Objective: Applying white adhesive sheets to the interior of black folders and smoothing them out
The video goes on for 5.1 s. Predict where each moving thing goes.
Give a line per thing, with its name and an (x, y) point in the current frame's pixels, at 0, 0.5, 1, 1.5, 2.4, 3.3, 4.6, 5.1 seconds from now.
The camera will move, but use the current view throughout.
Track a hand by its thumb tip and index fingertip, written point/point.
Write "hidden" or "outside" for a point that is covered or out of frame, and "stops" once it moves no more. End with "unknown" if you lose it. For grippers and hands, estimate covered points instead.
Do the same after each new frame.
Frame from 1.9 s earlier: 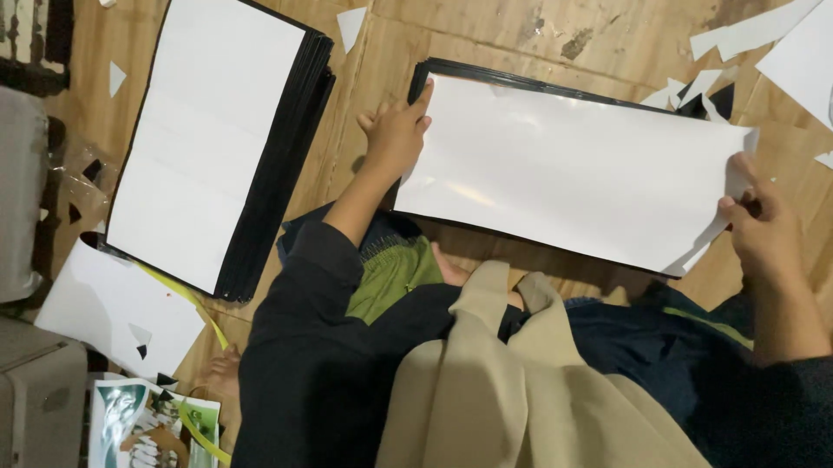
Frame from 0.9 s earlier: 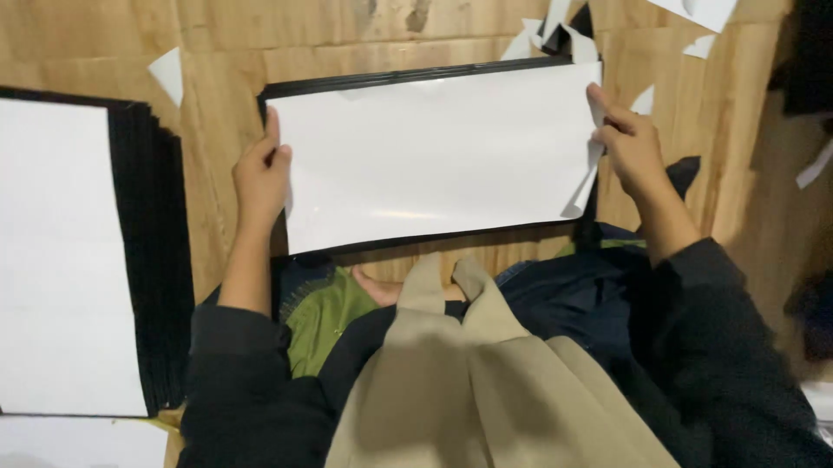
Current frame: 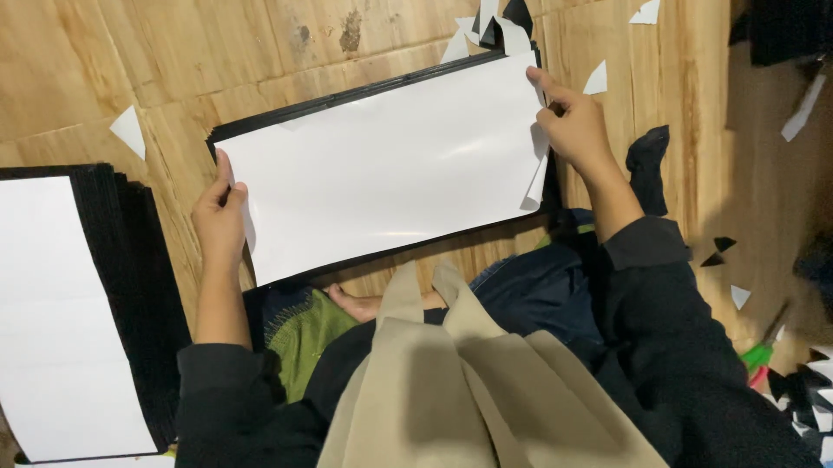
white adhesive sheet: (388, 166) (390, 170) (388, 170) (387, 174) (373, 185) (374, 177) (376, 188) (380, 177)
black wiping cloth: (647, 166) (647, 166) (647, 166) (635, 124) (384, 164) (361, 162) (415, 250) (405, 119)
left hand: (240, 187)/(223, 156) (240, 188)/(224, 157) (240, 189)/(222, 160) (315, 175)/(291, 128) (322, 180)/(282, 141) (311, 183)/(267, 140) (308, 186)/(262, 147) (309, 185)/(262, 148)
right hand: (552, 116)/(530, 74) (510, 39)/(535, 44) (664, 22)/(678, 2) (639, 117)/(647, 92) (371, 194)/(347, 168) (349, 175)/(329, 172) (414, 253)/(388, 244) (403, 135)/(394, 97)

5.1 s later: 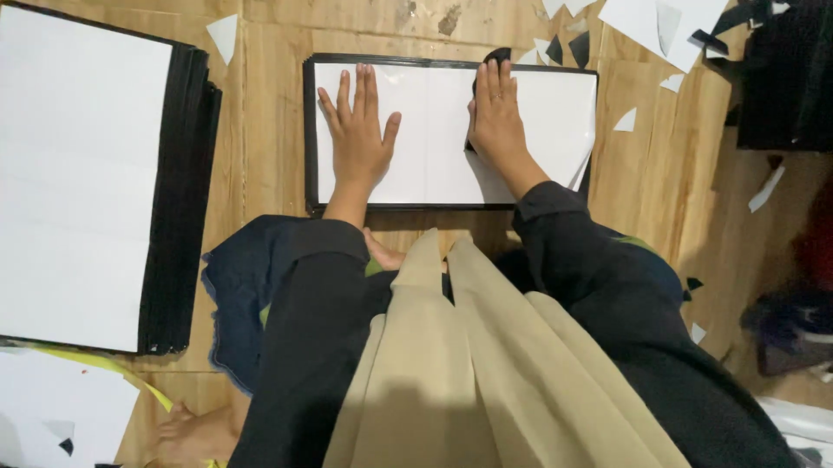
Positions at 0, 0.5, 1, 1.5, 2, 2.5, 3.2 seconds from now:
black wiping cloth: (489, 91) (575, 145) (485, 132) (463, 108) (371, 125) (453, 86) (523, 119)
left hand: (401, 115)/(370, 72) (388, 112)/(364, 72) (353, 125)/(323, 88) (312, 120)/(289, 89) (302, 116)/(290, 87) (303, 119)/(287, 88) (305, 120)/(279, 93)
right hand: (475, 109)/(481, 74) (555, 152)/(581, 124) (484, 142)/(490, 105) (427, 129)/(454, 89) (364, 143)/(338, 116) (445, 106)/(438, 58) (505, 154)/(512, 118)

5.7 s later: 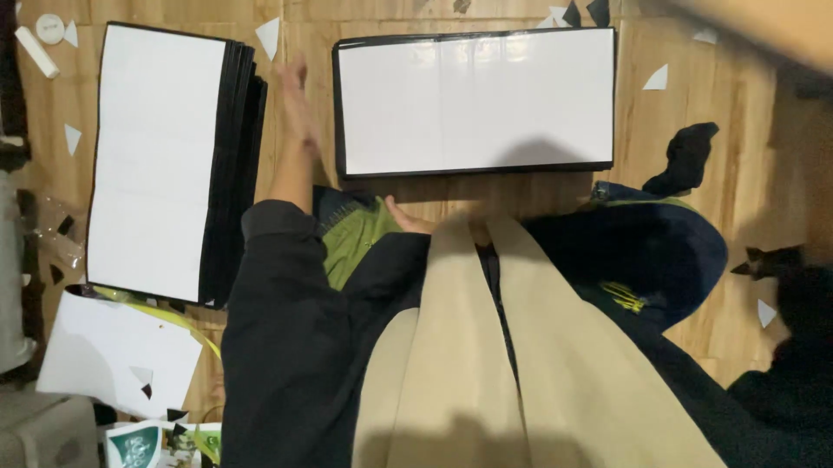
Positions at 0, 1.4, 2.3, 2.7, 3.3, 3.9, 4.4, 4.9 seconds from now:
white adhesive sheet: outside outside outside outside outside outside (592, 35) (531, 73)
left hand: (281, 75)/(305, 58) (407, 90)/(383, 45) (404, 86)/(380, 47) (404, 86)/(380, 47) (394, 102)/(398, 53) (417, 2)/outside (359, 16)/(353, 24) (335, 73)/(320, 73)

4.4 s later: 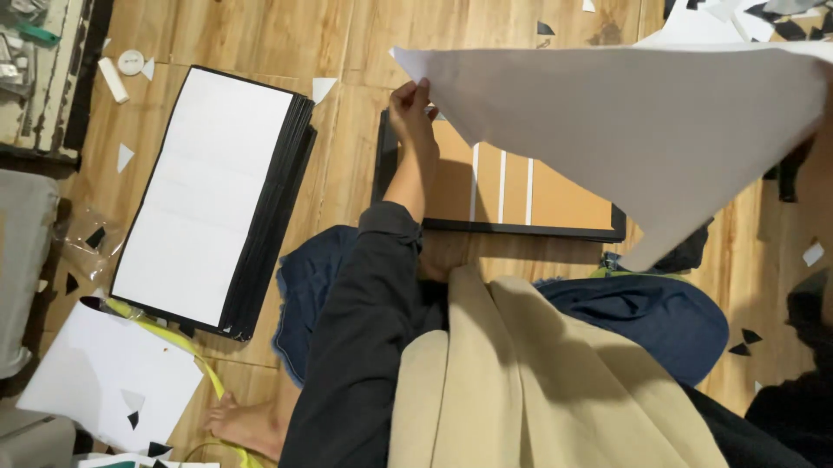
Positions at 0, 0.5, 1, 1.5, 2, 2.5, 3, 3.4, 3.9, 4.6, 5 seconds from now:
white adhesive sheet: (625, 124) (573, 149) (581, 102) (526, 185) (518, 173) (515, 169) (504, 172) (502, 162) (502, 162) (499, 163) (508, 163)
left hand: (422, 83)/(415, 89) (398, 126)/(388, 124) (398, 79)/(398, 43) (379, 152)/(405, 130) (380, 151)/(403, 117) (383, 149)/(400, 119) (388, 148)/(399, 120) (386, 146)/(395, 118) (383, 149)/(393, 122) (382, 147)/(388, 121) (398, 148)/(395, 114)

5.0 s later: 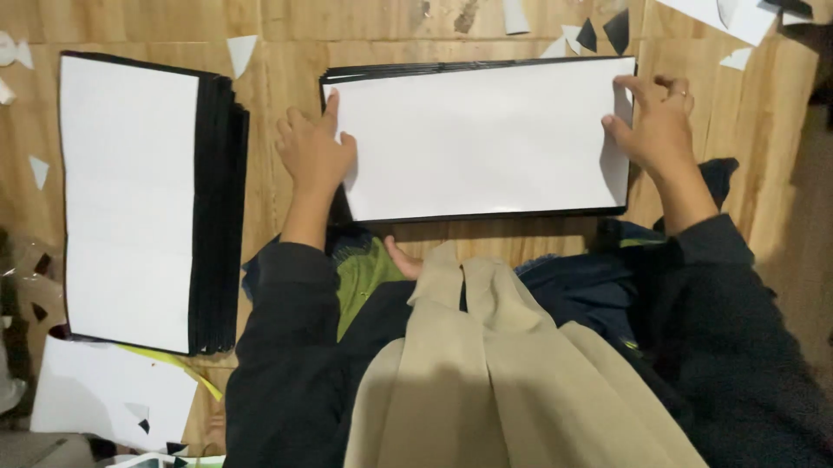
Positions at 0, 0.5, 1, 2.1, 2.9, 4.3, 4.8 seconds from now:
black wiping cloth: (716, 179) (678, 203) (497, 172) (469, 71) (474, 98) (440, 144) (459, 203)
left hand: (343, 136)/(333, 91) (406, 153)/(384, 113) (418, 151)/(382, 107) (399, 141)/(371, 104) (339, 181)/(334, 197) (392, 149)/(369, 108) (390, 145)/(370, 106)
right hand: (609, 117)/(617, 85) (685, 195)/(693, 168) (502, 185)/(483, 173) (461, 112)/(448, 76) (471, 134)/(454, 107) (429, 163)/(415, 151) (438, 228)/(427, 217)

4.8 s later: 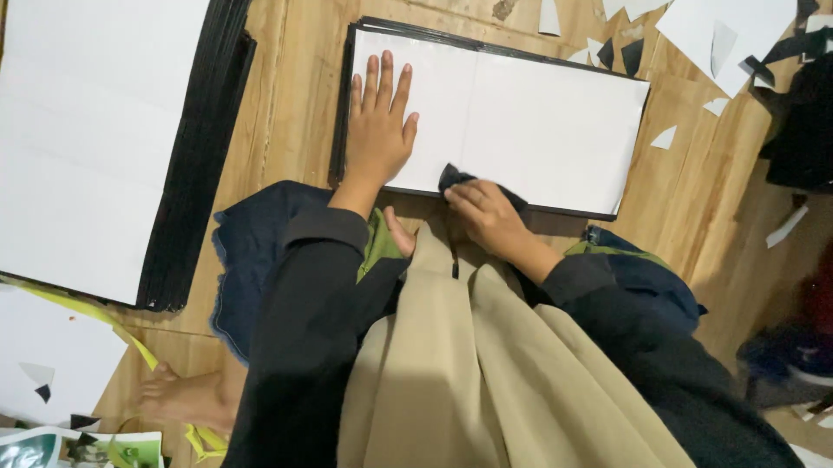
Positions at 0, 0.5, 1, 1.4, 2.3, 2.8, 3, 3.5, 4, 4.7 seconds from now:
black wiping cloth: (471, 186) (494, 92) (541, 114) (606, 138) (758, 210) (705, 236) stops
black folder with brown interior: hidden hidden hidden hidden hidden hidden hidden hidden (495, 124) (509, 137)
left hand: (417, 112)/(409, 64) (413, 111)/(399, 65) (419, 114)/(400, 64) (421, 111)/(403, 62) (419, 118)/(405, 63) (338, 103)/(310, 72) (344, 103)/(317, 74) (286, 27)/(325, 29) (350, 133)/(331, 120) (435, 126)/(423, 65)
right hand: (455, 204)/(448, 191) (500, 77)/(496, 58) (540, 120)/(556, 81) (606, 143)/(634, 111) (789, 204)/(817, 212) unknown

